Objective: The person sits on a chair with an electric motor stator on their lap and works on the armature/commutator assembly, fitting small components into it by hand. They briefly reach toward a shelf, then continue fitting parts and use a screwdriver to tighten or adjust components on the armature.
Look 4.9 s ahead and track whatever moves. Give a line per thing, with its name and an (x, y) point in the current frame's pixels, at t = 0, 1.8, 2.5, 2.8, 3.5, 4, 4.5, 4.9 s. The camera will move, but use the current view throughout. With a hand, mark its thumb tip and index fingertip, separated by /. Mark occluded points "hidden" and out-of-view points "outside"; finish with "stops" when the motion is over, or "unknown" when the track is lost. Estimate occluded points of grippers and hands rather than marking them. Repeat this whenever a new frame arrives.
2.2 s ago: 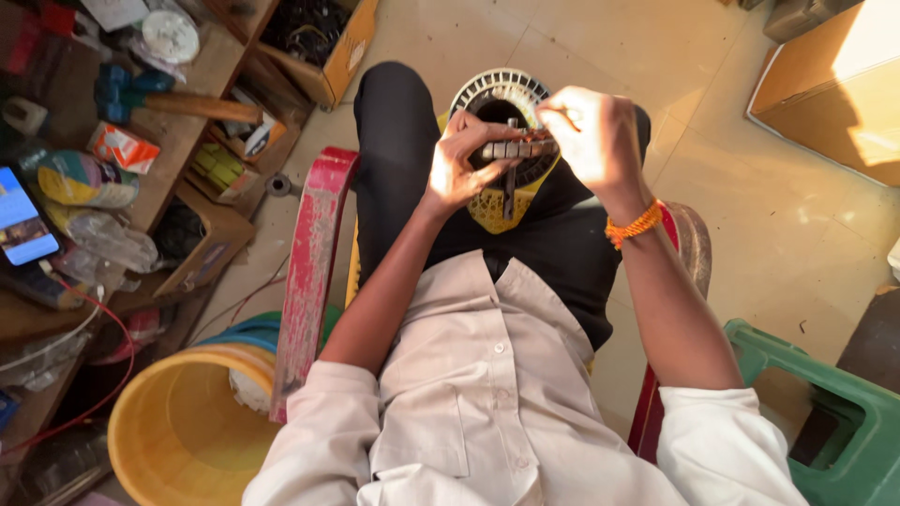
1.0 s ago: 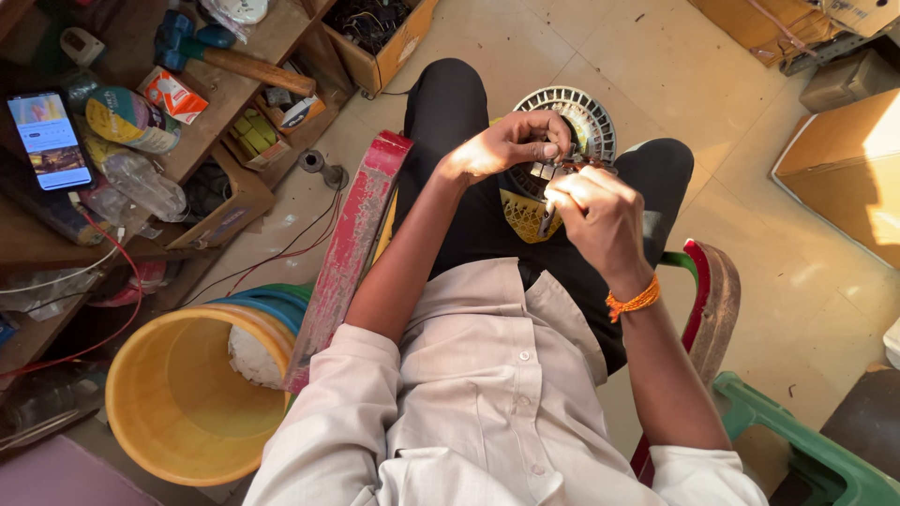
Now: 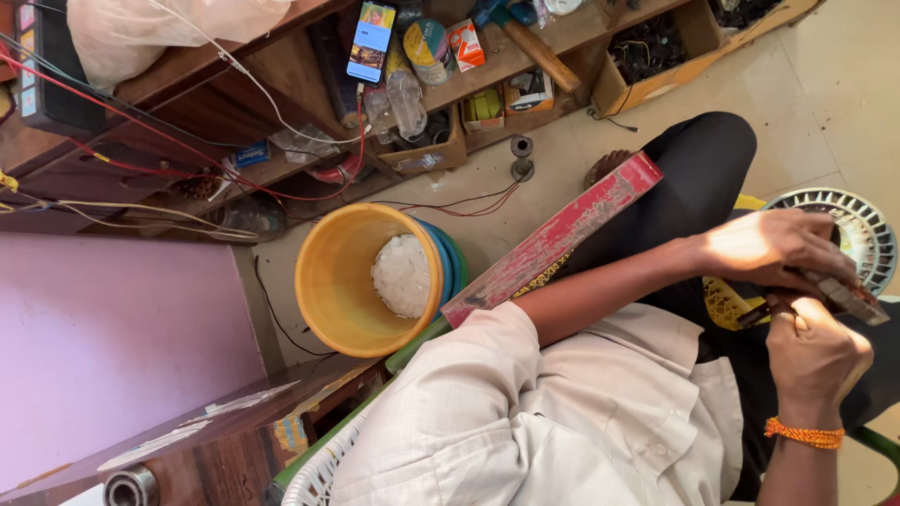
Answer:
copper-wound motor stator with shaft: (841, 292) hidden hidden hidden hidden (823, 285) (805, 294) (814, 295)
left hand: (831, 304)/(886, 283) (341, 34)/outside (355, 41)/outside (345, 45)/outside (703, 175)/(742, 171) (814, 307)/(858, 274) (773, 300)/(809, 278) (788, 300)/(814, 275)

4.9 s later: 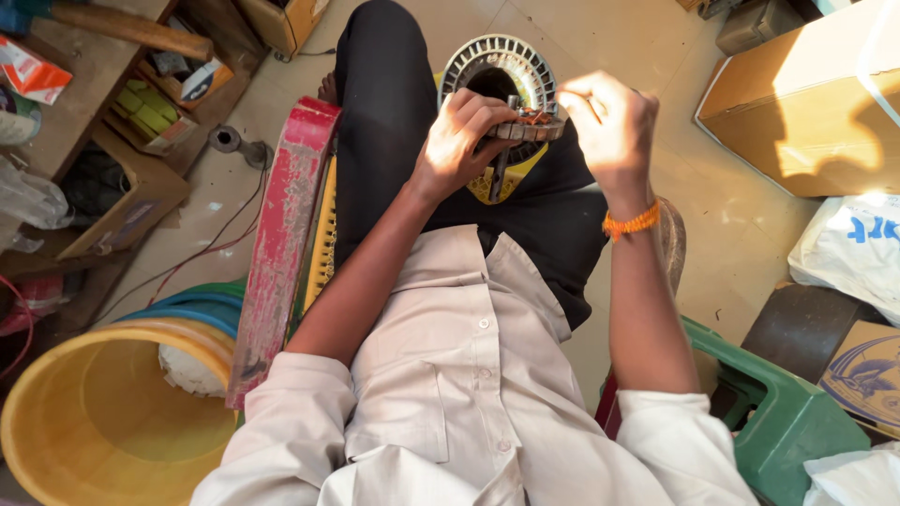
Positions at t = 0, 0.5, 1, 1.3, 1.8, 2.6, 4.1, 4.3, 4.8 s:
copper-wound motor stator with shaft: (523, 128) (510, 125) (514, 123) (512, 125) (504, 127) (506, 127) (488, 135) (500, 136) (511, 134)
left hand: (513, 143)/(512, 113) (514, 104)/(502, 20) (503, 130)/(519, 86) (503, 145)/(507, 111) (503, 144)/(503, 113) (505, 121)/(526, 81) (480, 149)/(490, 119) (489, 159)/(490, 96) (504, 123)/(513, 108)
right hand: (561, 91)/(563, 90) (519, 75)/(527, 73) (493, 165)/(497, 166) (524, 168)/(526, 165) (539, 107)/(549, 109) (519, 127)/(527, 131) (528, 117)/(531, 117) (522, 93)/(528, 96) (514, 149)/(514, 148)

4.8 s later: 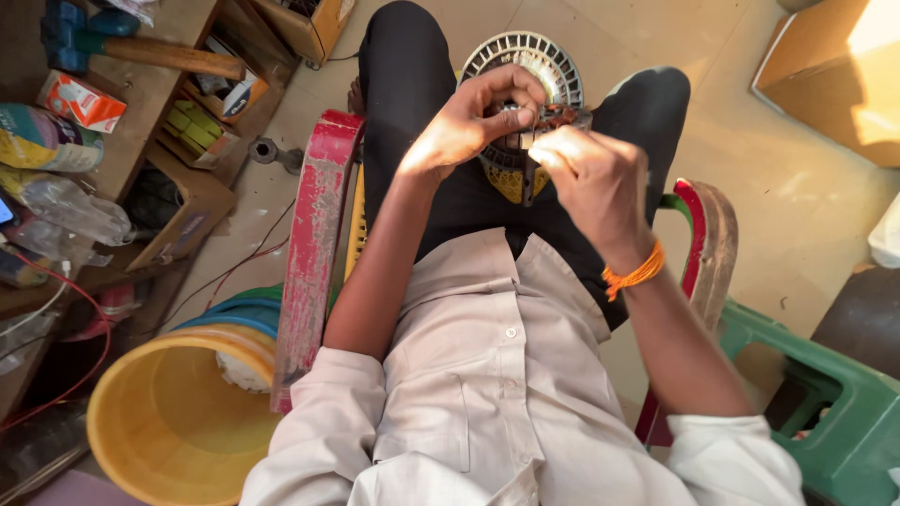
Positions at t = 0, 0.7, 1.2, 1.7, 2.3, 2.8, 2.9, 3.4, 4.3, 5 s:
copper-wound motor stator with shaft: (540, 129) (521, 120) (528, 110) (528, 110) (528, 110) (528, 110) (528, 110) (528, 110) (534, 131) (538, 127)
left hand: (532, 118)/(542, 101) (496, 118)/(495, 88) (358, 39)/(362, 37) (318, 189)/(276, 171) (345, 252)/(268, 227) (323, 262)/(266, 241) (319, 267)/(271, 247) (360, 229)/(351, 202) (518, 155)/(529, 121) (524, 158)/(536, 118)
right hand: (543, 146)/(544, 144) (520, 166)/(516, 165) (504, 177)/(506, 169) (518, 152)/(507, 166) (510, 180)/(502, 188) (530, 198)/(533, 192) (530, 201)/(532, 190) (547, 196)/(538, 175) (583, 163)/(584, 163) (579, 131)/(576, 130)

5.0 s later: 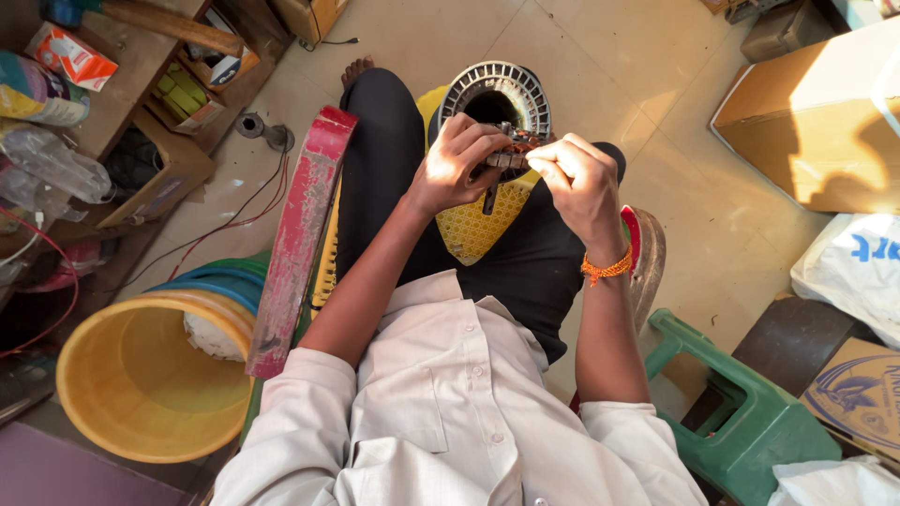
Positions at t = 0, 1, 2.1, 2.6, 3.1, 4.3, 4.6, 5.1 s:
copper-wound motor stator with shaft: (509, 148) (481, 147) (492, 143) (495, 147) (492, 148) (504, 146) (497, 151) (509, 143)
left hand: (496, 171)/(508, 140) (453, 160)/(463, 137) (472, 147)/(491, 105) (474, 168)/(487, 143) (486, 166)/(492, 141) (496, 162)/(488, 109) (503, 140)/(511, 79) (496, 155)/(514, 110)
right hand: (540, 157)/(538, 156) (490, 103)/(501, 102) (472, 186)/(475, 184) (526, 206)/(529, 201) (520, 132)/(524, 131) (514, 106)/(519, 101) (513, 129)/(517, 130) (492, 190)/(495, 186)

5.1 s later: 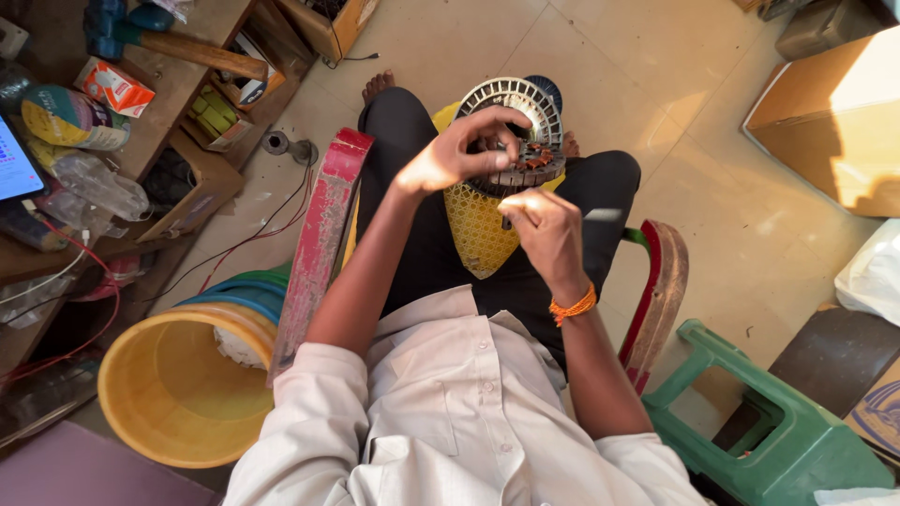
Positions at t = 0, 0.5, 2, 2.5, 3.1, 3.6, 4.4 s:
copper-wound motor stator with shaft: (523, 162) (522, 163) (523, 164) (531, 162) (528, 161) (530, 166) (505, 152)
left hand: (510, 173)/(528, 128) (508, 183)/(516, 158) (522, 199)/(535, 148) (520, 184)/(528, 156) (527, 150)/(515, 77) (521, 171)/(544, 143) (432, 171)/(422, 147)
right hand: (507, 207)/(510, 204) (561, 208)/(564, 207) (517, 211)/(520, 211) (573, 181)/(577, 181) (538, 129)/(543, 126) (519, 204)/(526, 201) (612, 224)/(623, 211)

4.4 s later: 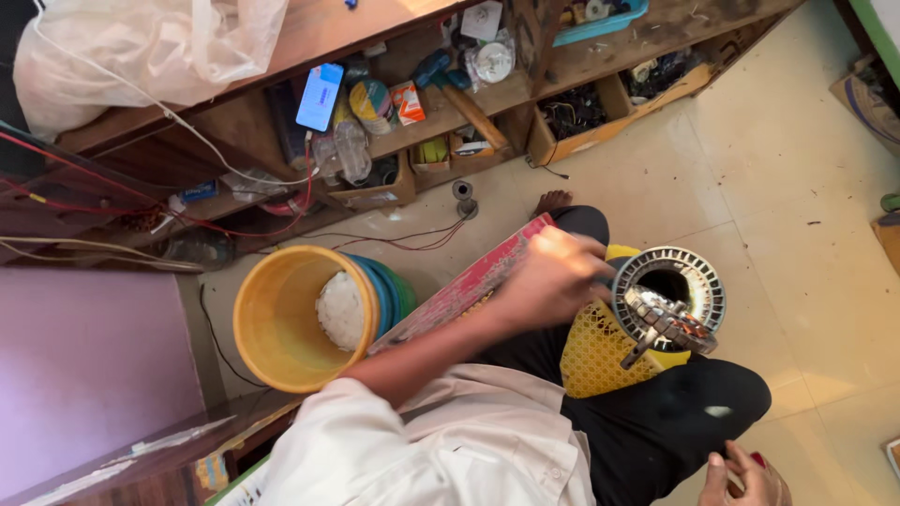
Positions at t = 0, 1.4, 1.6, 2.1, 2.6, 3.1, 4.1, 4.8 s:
green-handled screwdriver: hidden outside (866, 110) (741, 505) (720, 419) (724, 392) (740, 398) (733, 428)
left hand: (597, 292)/(601, 270) outside (807, 142)/(816, 107) (658, 438)/(708, 413) (627, 356)/(655, 318) (633, 354)/(649, 332) stops
right hand: (711, 445)/(729, 441) (789, 358)/(800, 365) (803, 408)/(815, 408) (726, 484)/(724, 478) (700, 405)/(755, 397) (704, 386)/(724, 373) (718, 389)/(731, 380) (707, 404)/(725, 404)

